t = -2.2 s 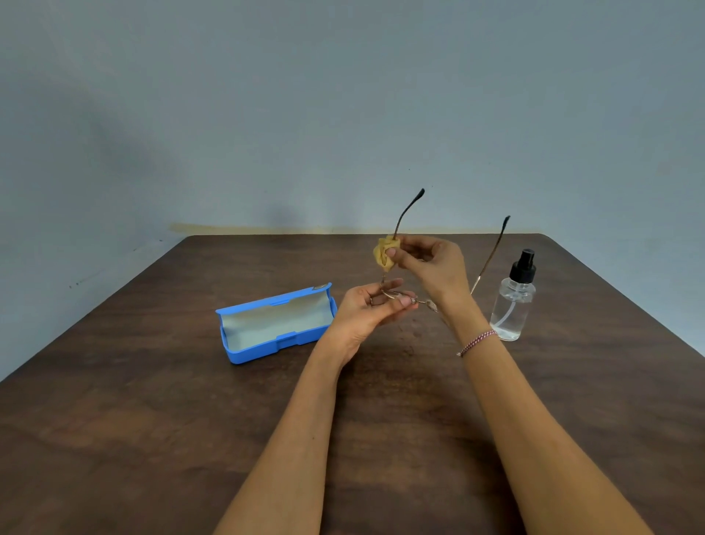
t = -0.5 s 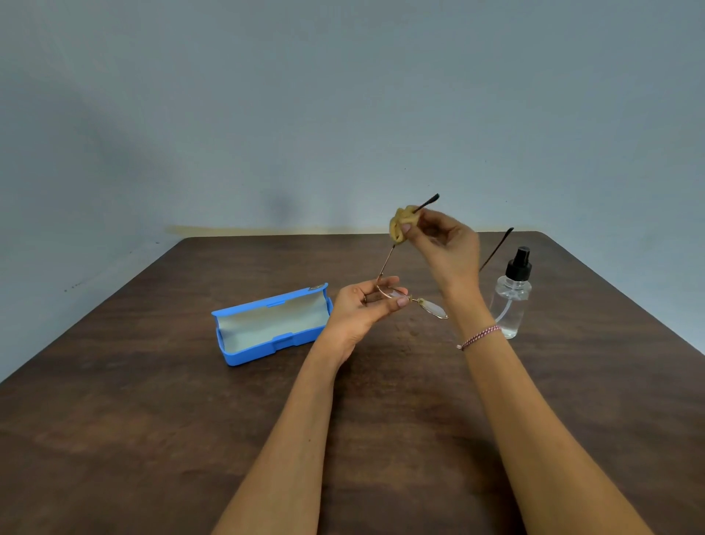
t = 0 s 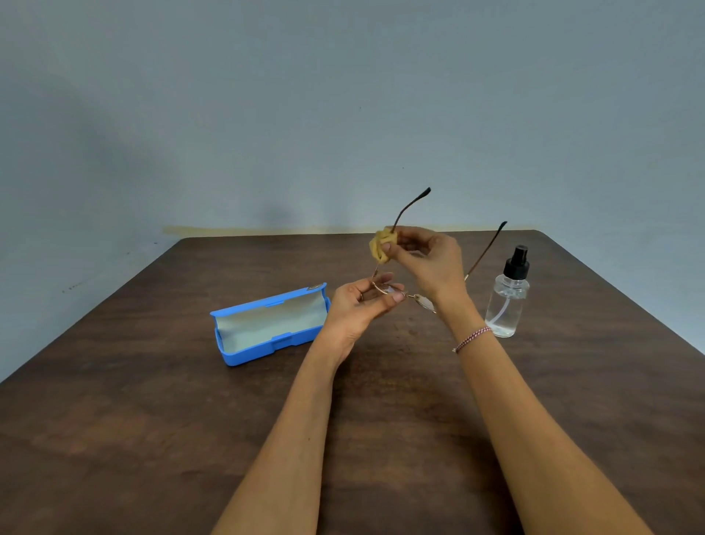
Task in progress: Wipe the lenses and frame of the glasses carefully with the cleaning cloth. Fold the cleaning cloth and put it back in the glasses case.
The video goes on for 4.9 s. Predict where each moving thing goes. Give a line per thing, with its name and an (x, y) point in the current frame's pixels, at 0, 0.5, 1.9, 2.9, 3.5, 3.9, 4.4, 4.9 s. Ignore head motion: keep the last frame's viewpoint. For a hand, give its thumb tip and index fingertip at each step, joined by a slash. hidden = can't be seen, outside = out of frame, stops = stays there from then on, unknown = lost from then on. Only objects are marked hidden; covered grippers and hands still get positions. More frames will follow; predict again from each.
thin metal-framed glasses: (412, 296) (414, 301) (409, 312) (420, 344) stops
yellow cleaning cloth: (382, 245) (415, 209) (461, 337) (474, 359) (476, 360) (482, 350) (388, 357) (324, 381)
left hand: (401, 296)/(396, 280) (405, 302)/(400, 284) (391, 299)/(385, 298) (373, 331)/(372, 327) (377, 332)/(376, 338) (360, 322)/(363, 329) (380, 337)/(374, 341) (327, 345)/(322, 348)
right hand: (383, 248)/(388, 232) (418, 215)/(426, 200) (457, 303)/(453, 311) (459, 327)/(465, 328) (469, 326)/(467, 329) (472, 310)/(468, 315) (386, 335)/(395, 309) (352, 343)/(361, 343)

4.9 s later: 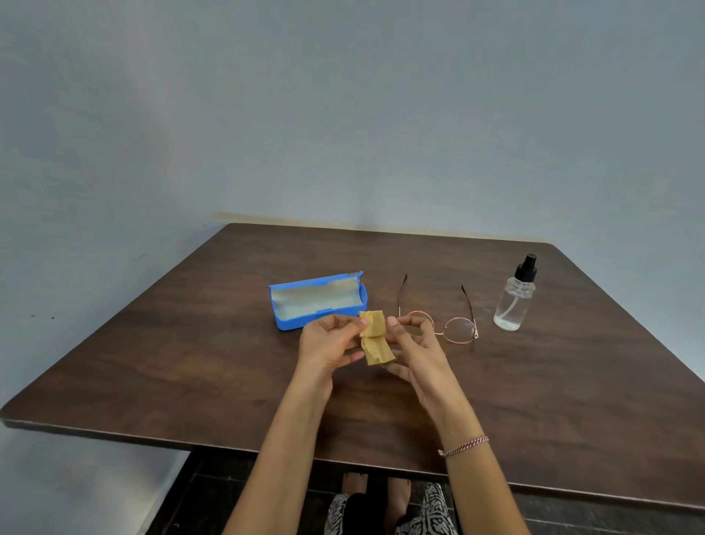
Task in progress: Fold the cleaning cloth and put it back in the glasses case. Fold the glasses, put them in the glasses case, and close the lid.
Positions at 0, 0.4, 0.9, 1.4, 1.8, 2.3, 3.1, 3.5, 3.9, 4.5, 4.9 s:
yellow cleaning cloth: (376, 336) (363, 333) (334, 305) (318, 295) (317, 289) (320, 291) (326, 308) (332, 322) stops
left hand: (367, 319)/(363, 321) (341, 317)/(345, 317) (319, 310)/(323, 306) (300, 301)/(281, 295) (293, 299)/(270, 287) (291, 298)/(267, 276) (283, 312)/(276, 304) (286, 306)/(274, 302) (374, 315)/(373, 320) (395, 323)/(399, 320) (401, 320)/(397, 312)
right hand: (388, 319)/(393, 321) (374, 325)/(384, 302) (357, 292)/(363, 264) (351, 289)/(360, 278) (348, 290)/(361, 275) (349, 291)/(362, 276) (373, 301)/(361, 292) (394, 296)/(381, 291) (487, 312)/(471, 308) (478, 330)/(476, 324) (478, 322)/(484, 308)

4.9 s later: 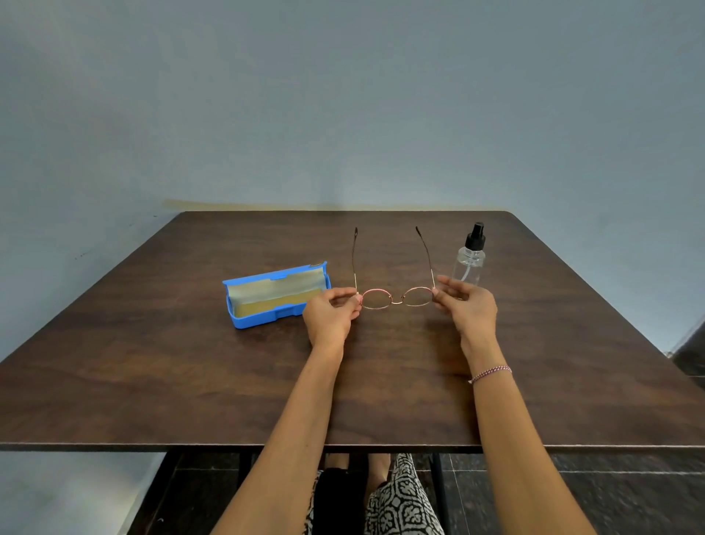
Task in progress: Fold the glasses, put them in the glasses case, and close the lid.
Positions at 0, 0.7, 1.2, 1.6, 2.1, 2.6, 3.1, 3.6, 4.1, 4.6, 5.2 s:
thin metal-framed glasses: (397, 299) (401, 292) (375, 296) (314, 292) (286, 293) (282, 297) (280, 293) (277, 289) (285, 294) (288, 297) (293, 295)
left hand: (357, 298)/(353, 291) (358, 292)/(365, 282) (332, 300)/(328, 283) (269, 302)/(266, 294) (243, 304)/(239, 298) (241, 304)/(240, 299) (228, 287)/(235, 292) (232, 284)/(235, 289) (246, 295)/(239, 292) (248, 303)/(249, 296) (220, 269)/(241, 289)
right hand: (433, 293)/(438, 279) (441, 285)/(443, 266) (415, 293)/(415, 284) (361, 292)/(353, 277) (326, 295)/(323, 278) (321, 294)/(319, 279) (317, 283)/(315, 275) (322, 285)/(313, 278) (329, 286)/(321, 285) (326, 290)/(314, 285) (348, 254)/(351, 251)

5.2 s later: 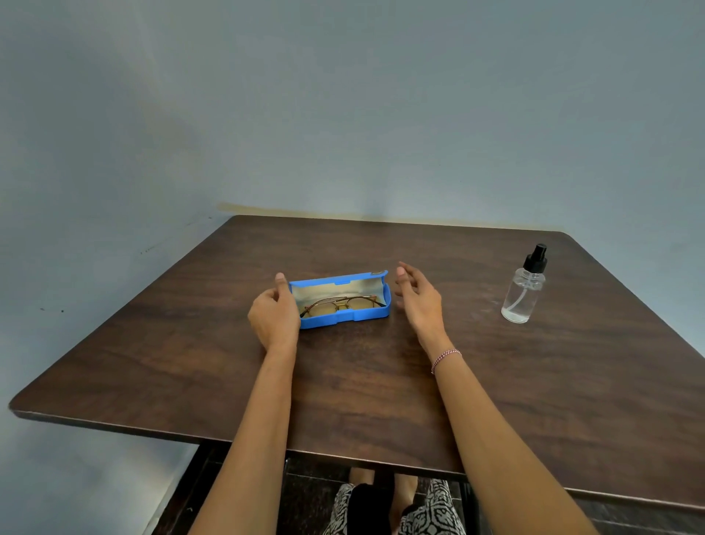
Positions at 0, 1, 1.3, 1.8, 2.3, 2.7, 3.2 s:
thin metal-framed glasses: (342, 304) (384, 299) hidden hidden hidden hidden hidden
yellow cleaning cloth: (343, 308) (386, 296) hidden hidden hidden hidden hidden
blue glasses case: (340, 301) (386, 295) stops
left hand: (275, 274)/(293, 294) (348, 285)/(328, 274) (349, 295)/(330, 275) (349, 300)/(341, 275) (349, 294)/(344, 271) (343, 281)/(338, 264) (488, 293)/(488, 281)
right hand: (398, 268)/(400, 264) (424, 280)/(437, 275) (423, 292)/(438, 278) (422, 298)/(426, 278) (423, 293)/(425, 274) (440, 274)/(441, 271) (566, 299)/(566, 279)

